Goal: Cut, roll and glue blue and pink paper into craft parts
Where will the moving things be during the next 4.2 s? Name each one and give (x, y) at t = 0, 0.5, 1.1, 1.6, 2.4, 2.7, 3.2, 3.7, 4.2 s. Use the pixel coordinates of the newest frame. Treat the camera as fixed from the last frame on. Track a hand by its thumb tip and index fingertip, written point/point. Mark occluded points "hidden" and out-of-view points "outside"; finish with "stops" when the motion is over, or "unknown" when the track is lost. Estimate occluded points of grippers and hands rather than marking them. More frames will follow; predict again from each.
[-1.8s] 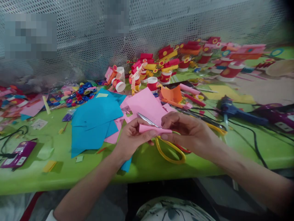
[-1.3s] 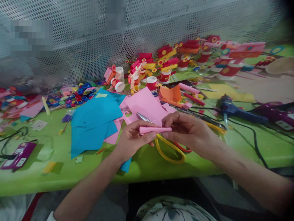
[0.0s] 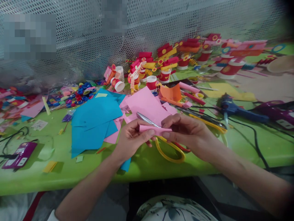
pink paper roll: (155, 130) (156, 128) (158, 129) (157, 130) (159, 130) (143, 120) (154, 127) (158, 133) (136, 123)
left hand: (156, 132)/(152, 130) (152, 128)/(150, 125) (152, 127)/(151, 125) (157, 133)/(153, 128) (157, 137)/(153, 127) (144, 122)/(140, 118) (153, 134)/(149, 126) (157, 133)/(154, 133) (137, 123)/(133, 116)
right hand: (162, 134)/(165, 128) (165, 131)/(167, 127) (166, 130)/(168, 130) (165, 136)/(168, 131) (170, 134)/(172, 129) (199, 140)/(202, 141) (168, 137)/(164, 120) (169, 126)/(164, 120) (171, 143)/(168, 136)

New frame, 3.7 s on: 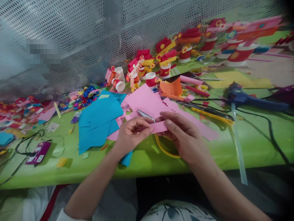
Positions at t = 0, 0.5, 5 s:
pink paper roll: (154, 128) (133, 119) (139, 138)
scissors with yellow and red handles: (162, 136) (161, 132) (198, 157)
left hand: (153, 128)/(150, 128) (133, 119)/(130, 113) (150, 141)/(156, 142)
right hand: (165, 120)/(161, 114) (168, 136)/(165, 130) (194, 182)/(183, 146)

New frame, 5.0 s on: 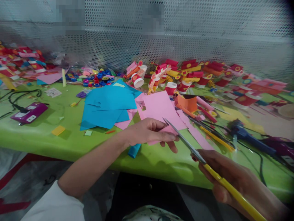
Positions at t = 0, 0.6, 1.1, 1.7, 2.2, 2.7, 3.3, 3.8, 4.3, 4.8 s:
pink paper roll: (164, 133) (164, 132) (164, 131) (161, 129) (161, 124) (176, 129) (171, 134) (195, 131) (186, 128) (185, 126)
blue paper roll: (135, 150) (135, 150) (135, 150) (135, 150) (135, 150) (135, 150) (135, 141) (174, 137) (181, 128) (179, 128)
scissors with yellow and red handles: (209, 168) (209, 168) (210, 160) (210, 154) (197, 141) (214, 144) stops
left hand: (180, 139)/(180, 142) (180, 138)/(179, 141) (183, 139)/(178, 141) (174, 127)/(180, 131) (166, 122)/(174, 121) (187, 131)/(192, 123) (138, 148)/(131, 137) (170, 141)/(169, 130) (188, 136)/(181, 118) (190, 128)/(175, 119)
right hand: (204, 188)/(194, 155) (202, 179)/(196, 154) unknown

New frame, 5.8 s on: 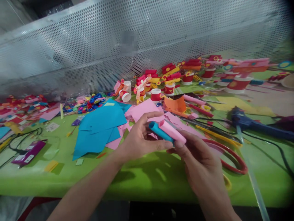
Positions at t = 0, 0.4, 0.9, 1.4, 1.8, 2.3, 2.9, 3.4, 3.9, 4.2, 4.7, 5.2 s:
pink paper roll: (172, 132) (173, 129) (179, 127) (174, 130) (169, 134) (170, 135) (165, 131) (163, 129) (149, 126) (123, 136) (127, 141) (130, 142)
blue paper roll: (162, 133) (164, 132) (159, 132) (159, 135) (158, 137) (159, 141) (157, 136) (158, 135) (144, 132) (118, 141) (122, 147) (123, 144)
left hand: (175, 145)/(163, 117) (173, 137)/(165, 121) (165, 126)/(155, 128) (168, 138)/(161, 125) (172, 138)/(163, 131) (166, 128)/(164, 131) (165, 129)/(160, 127) (163, 127)/(158, 126) (150, 126)/(146, 121) (124, 135)/(122, 132) (130, 140)/(126, 134) (129, 119)/(126, 120)
right hand: (175, 141)/(176, 130) (178, 137)/(177, 129) (184, 135)/(182, 132) (177, 137)/(179, 128) (173, 144)/(176, 132) (171, 144)/(174, 136) (171, 144)/(176, 130) (169, 144)/(175, 128) (177, 144)/(182, 131) (175, 143)/(178, 132) (183, 153)/(184, 140) (207, 165)/(202, 156)

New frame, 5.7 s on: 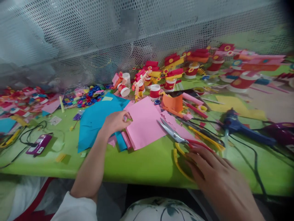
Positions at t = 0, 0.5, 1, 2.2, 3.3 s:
large pink paper sheet: (146, 122) (147, 117) (147, 118) (132, 116) (150, 121)
left hand: (131, 121)/(130, 119) (129, 121)/(131, 118) (127, 118)/(129, 115) (131, 115)/(133, 111) (146, 125)/(145, 134)
right hand: (189, 160)/(186, 155) (183, 152)/(185, 154) (185, 150)/(190, 155) (156, 141)/(157, 127) (181, 137)/(180, 135)

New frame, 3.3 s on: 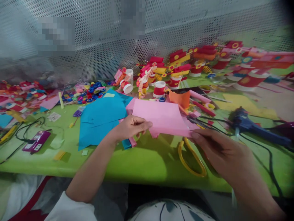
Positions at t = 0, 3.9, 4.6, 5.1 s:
large pink paper sheet: (160, 118) (147, 96) (160, 119) (141, 129)
left hand: (154, 122)/(152, 132) (139, 107)/(136, 104) (166, 142)/(169, 132) (124, 154)/(136, 129)
right hand: (192, 136)/(190, 134) (208, 131)/(219, 139) (170, 148)/(165, 134) (164, 156)/(162, 154)

